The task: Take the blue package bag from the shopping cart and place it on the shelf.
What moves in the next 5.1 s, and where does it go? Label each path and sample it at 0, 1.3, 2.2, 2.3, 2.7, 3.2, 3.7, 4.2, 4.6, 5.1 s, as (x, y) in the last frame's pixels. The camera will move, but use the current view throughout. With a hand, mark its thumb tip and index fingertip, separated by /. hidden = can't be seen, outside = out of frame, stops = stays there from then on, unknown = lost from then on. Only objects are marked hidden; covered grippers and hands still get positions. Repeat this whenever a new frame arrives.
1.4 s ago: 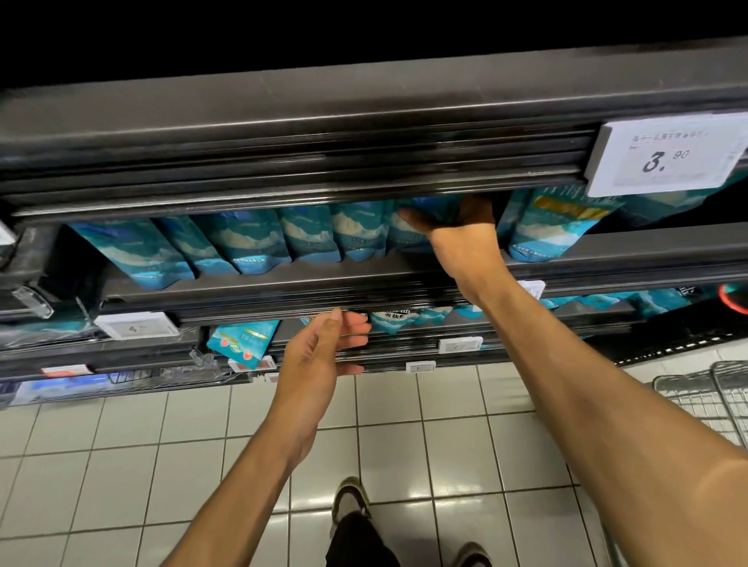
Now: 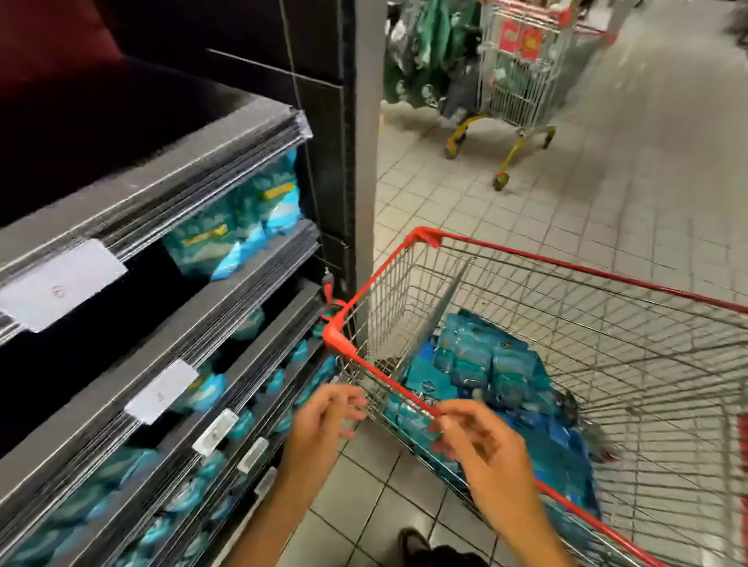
teal salt pouch with blue stripe: hidden hidden (547, 453) (550, 451) (548, 400) (480, 304) (151, 407) outside outside outside
teal salt pouch with blue stripe: hidden (535, 460) (580, 477) (586, 477) (594, 423) (555, 323) (296, 342) (39, 499) (5, 433) outside
left hand: (342, 394)/(361, 397) (523, 484)/(507, 472) (543, 516)/(540, 502) (548, 513)/(541, 501) (533, 437)/(525, 431) (468, 342)/(453, 329) (198, 427)/(178, 408) outside outside outside
right hand: (437, 426)/(432, 418) (520, 484)/(529, 488) (572, 496)/(567, 501) (577, 494)/(574, 499) (580, 445)/(575, 443) (534, 344)/(541, 336) (316, 371)/(304, 338) (142, 469)/(134, 443) (69, 418)/(70, 403) outside

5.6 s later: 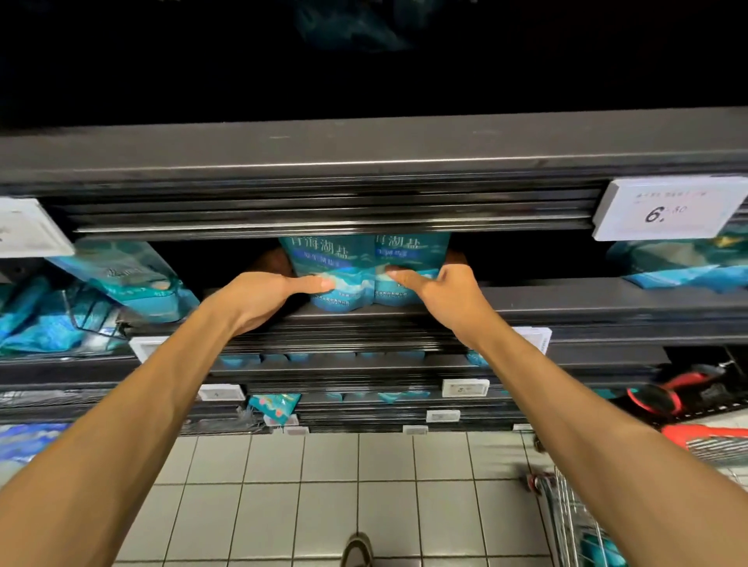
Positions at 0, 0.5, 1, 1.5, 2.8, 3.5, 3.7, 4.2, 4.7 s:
left hand: (333, 288)/(332, 265) (327, 290)/(313, 251) (327, 300)/(311, 263) (323, 293)/(308, 259) outside outside outside outside outside
right hand: (392, 273)/(393, 270) (390, 271)/(395, 269) (391, 277)/(398, 270) (392, 277)/(403, 267) outside outside outside outside outside

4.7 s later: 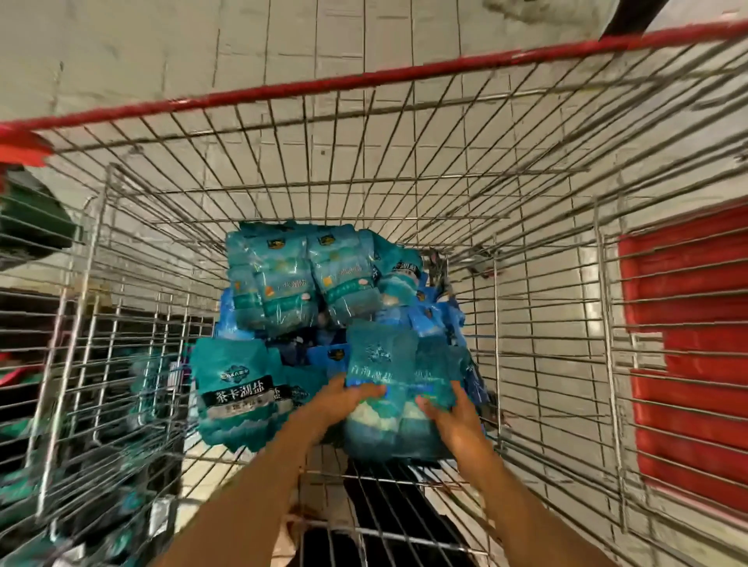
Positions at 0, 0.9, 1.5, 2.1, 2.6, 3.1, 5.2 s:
teal salt pouch with blue stripe: (432, 397) outside hidden hidden hidden hidden hidden
teal salt pouch with blue stripe: (379, 388) outside hidden hidden hidden hidden hidden

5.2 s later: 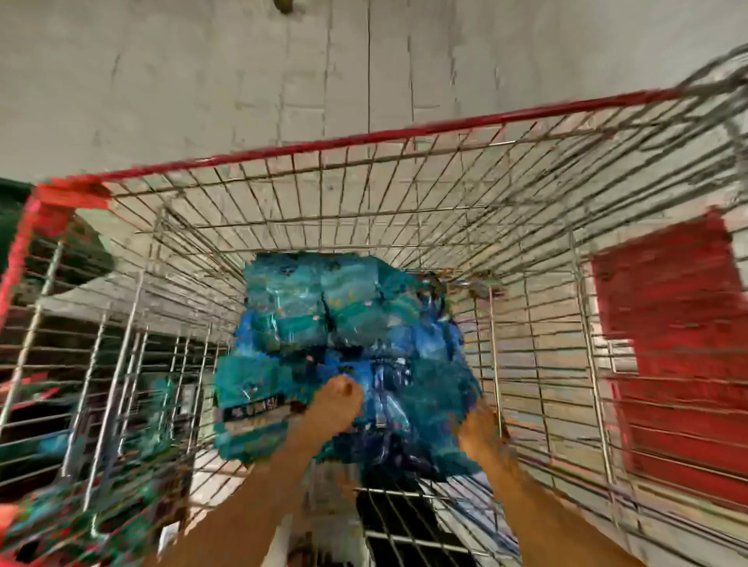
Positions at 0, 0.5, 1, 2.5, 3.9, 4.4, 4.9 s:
teal salt pouch with blue stripe: (442, 409) (441, 413) (457, 411) outside hidden hidden hidden
left hand: (356, 383)/(359, 390) (420, 430)/(421, 413) (423, 426)/(424, 416) unknown
right hand: (448, 419)/(460, 413) (433, 439)/(441, 430) (452, 430)/(451, 417) outside outside outside outside

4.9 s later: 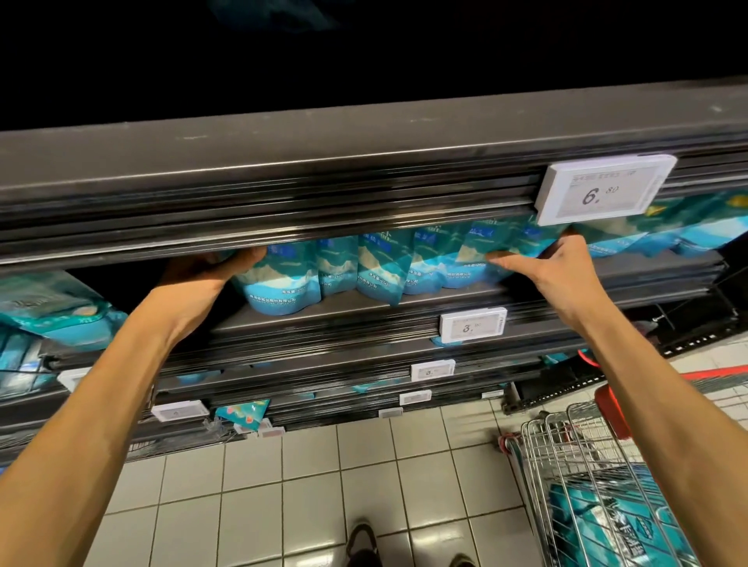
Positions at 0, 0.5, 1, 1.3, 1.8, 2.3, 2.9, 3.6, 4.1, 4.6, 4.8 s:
teal salt pouch with blue stripe: (526, 242) (529, 247) (560, 253) hidden hidden hidden hidden hidden hidden hidden hidden
teal salt pouch with blue stripe: (278, 277) (272, 277) (309, 285) hidden hidden hidden hidden hidden hidden hidden hidden
teal salt pouch with black band: (642, 541) (642, 541) (642, 541) (642, 541) (645, 534) (625, 539) outside outside outside outside outside
left hand: (245, 256)/(243, 249) (268, 286)/(248, 258) (456, 440)/(465, 437) outside outside/(618, 518) (627, 562)/(603, 512) outside outside outside outside outside
right hand: (493, 260)/(501, 242) (499, 279)/(525, 249) outside outside outside outside outside outside outside outside outside

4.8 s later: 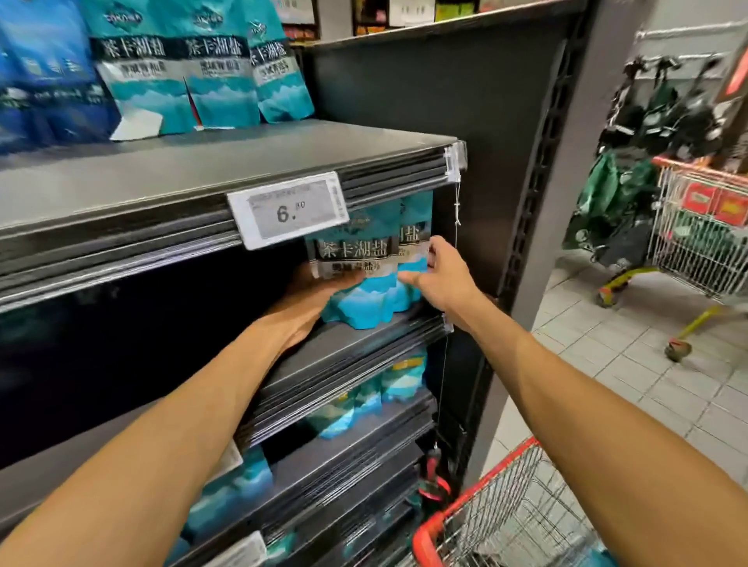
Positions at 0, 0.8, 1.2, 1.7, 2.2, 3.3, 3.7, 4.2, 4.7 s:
teal salt pouch with black band: (358, 263) (378, 264) stops
teal salt pouch with black band: (413, 248) (430, 244) stops
teal salt pouch with black band: hidden hidden outside outside outside outside (256, 560) (146, 345) (211, 318)
teal salt pouch with black band: hidden hidden outside outside outside outside (439, 555) (261, 311) (290, 298)
left hand: (368, 276)/(360, 268) (316, 270)/(302, 285) (574, 566)/outside outside outside outside (277, 540)/(275, 512) (163, 315)/(185, 323) (225, 303)/(236, 293)
right hand: (397, 278)/(417, 264) (480, 359)/(483, 340) outside outside outside outside (435, 534)/(439, 461) (258, 303)/(285, 267) (293, 316)/(319, 307)

